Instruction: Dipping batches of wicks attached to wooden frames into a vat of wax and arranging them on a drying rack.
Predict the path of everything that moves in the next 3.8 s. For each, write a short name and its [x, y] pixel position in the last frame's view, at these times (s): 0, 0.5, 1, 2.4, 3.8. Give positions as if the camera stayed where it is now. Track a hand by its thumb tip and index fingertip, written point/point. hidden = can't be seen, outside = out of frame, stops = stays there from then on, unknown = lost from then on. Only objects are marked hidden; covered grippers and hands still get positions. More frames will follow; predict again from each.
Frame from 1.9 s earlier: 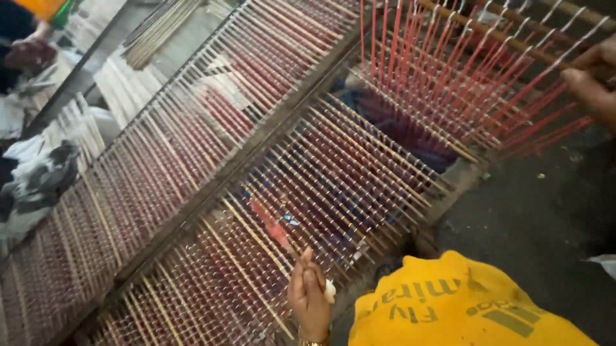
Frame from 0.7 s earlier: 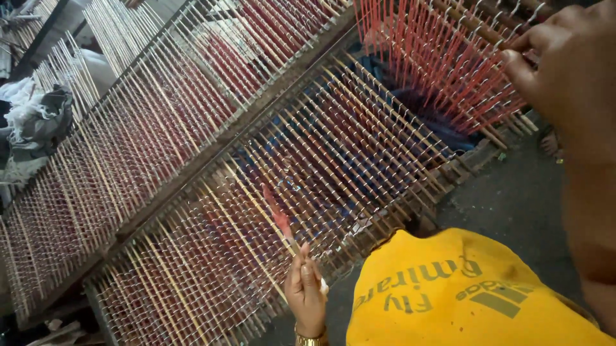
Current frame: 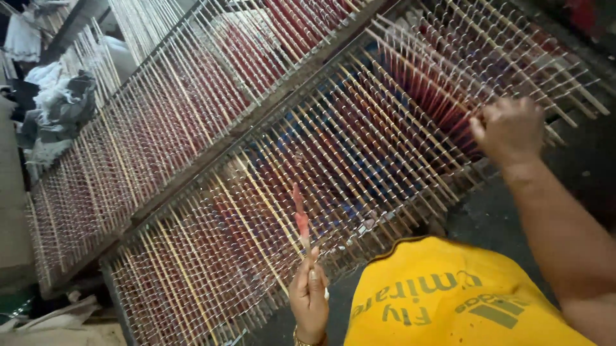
stick with red wax-coated tip: [304, 234] [312, 235] [319, 235] hidden outside
bunch of wooden rods with red wicks: [438, 72] [431, 90] [434, 94] [455, 84] hidden
bunch of wooden rods with red wicks: [525, 53] [525, 53] [525, 53] [515, 26] outside
left hand: [314, 269]/[314, 248] [325, 268]/[325, 249] [336, 263]/[348, 282] unknown
right hand: [471, 118]/[490, 117] [461, 130]/[472, 129] [455, 139]/[464, 137] [533, 77]/[543, 78] outside

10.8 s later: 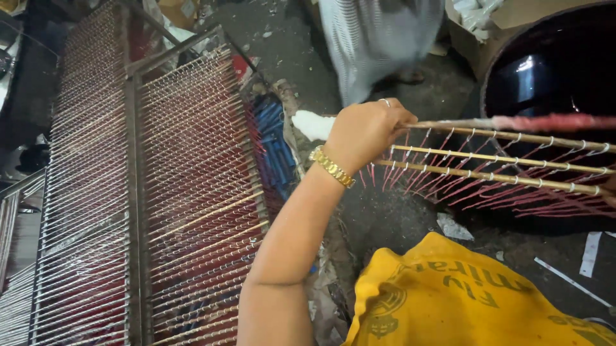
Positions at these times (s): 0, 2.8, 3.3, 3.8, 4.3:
stick with red wax-coated tip: [510, 123] [473, 89] [520, 48] outside [421, 158]
bunch of wooden rods with red wicks: [501, 159] hidden hidden outside outside
left hand: [403, 131]/[408, 123] [383, 108]/[386, 97] [441, 91]/[472, 71] [568, 49]/[588, 27] [426, 184]/[429, 178]

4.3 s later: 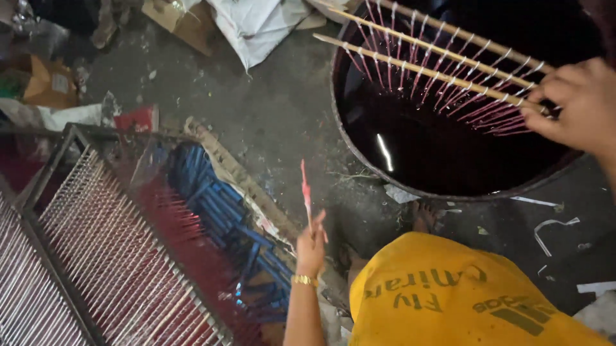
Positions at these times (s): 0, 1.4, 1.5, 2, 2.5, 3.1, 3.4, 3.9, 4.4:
stick with red wax-coated tip: [307, 200] [335, 249] [335, 248] [385, 174] [491, 93] [507, 48] [400, 83] [314, 165] [312, 185]
bunch of wooden rods with red wicks: [448, 55] [445, 69] [444, 67] [463, 31] [474, 5] outside outside [431, 57] [433, 69]
left hand: [320, 226]/[324, 214] [338, 282]/[343, 273] [337, 284]/[345, 273] [366, 215]/[368, 220] [427, 155]/[430, 131] [430, 132]/[432, 100] [366, 156]/[371, 131] [316, 222]/[314, 205] [318, 238]/[313, 222]
right hand: [521, 105]/[533, 101] [493, 114]/[496, 107] [491, 114]/[493, 109] [546, 76]/[549, 65] [585, 59]/[590, 45] outside [563, 48]/[577, 45] [493, 105]/[500, 103] [489, 112]/[492, 109]

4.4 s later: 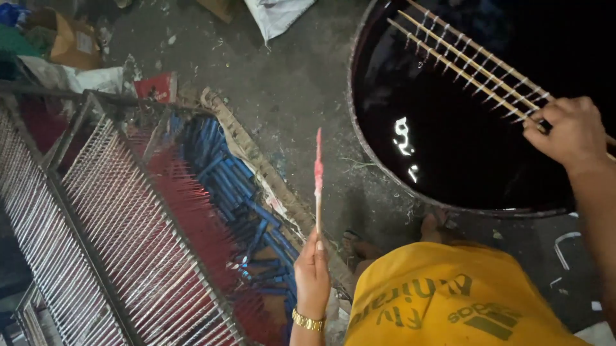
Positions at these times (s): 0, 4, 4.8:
stick with red wax-coated tip: [319, 187] [90, 238] [94, 236]
bunch of wooden rods with red wicks: [472, 62] hidden [59, 147]
left hand: [319, 245]/[316, 227] [96, 236]/[105, 234] [95, 234]/[109, 232]
right hand: [529, 120]/[534, 117] [59, 85]/[69, 88] [77, 127]/[76, 119]

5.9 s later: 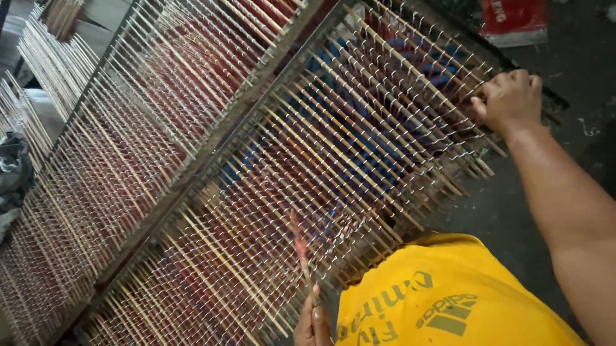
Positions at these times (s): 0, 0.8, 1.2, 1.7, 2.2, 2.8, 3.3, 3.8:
stick with red wax-coated tip: [302, 256] [310, 257] [319, 258] [315, 263] [315, 263] [314, 268] [311, 268] [298, 257]
bunch of wooden rods with red wicks: [445, 43] [469, 63] [473, 67] [464, 70] [464, 70] [464, 70] [464, 70] hidden
bunch of wooden rods with red wicks: [419, 91] [419, 91] [419, 91] [419, 91] [417, 84] [415, 84] [413, 78] [421, 61]
left hand: [316, 306]/[315, 289] [322, 300]/[321, 283] [328, 305]/[326, 285] [327, 312]/[326, 290] [328, 313]/[326, 290] [326, 316]/[325, 293] [321, 317]/[321, 295] [305, 306]/[310, 285]
right hand: [472, 101]/[486, 92] [564, 119]/[577, 124] [550, 129]/[560, 136] [512, 129]/[508, 123] [467, 142]/[455, 133] [440, 134]/[448, 130] [442, 131]/[451, 128] [464, 112]/[474, 106]

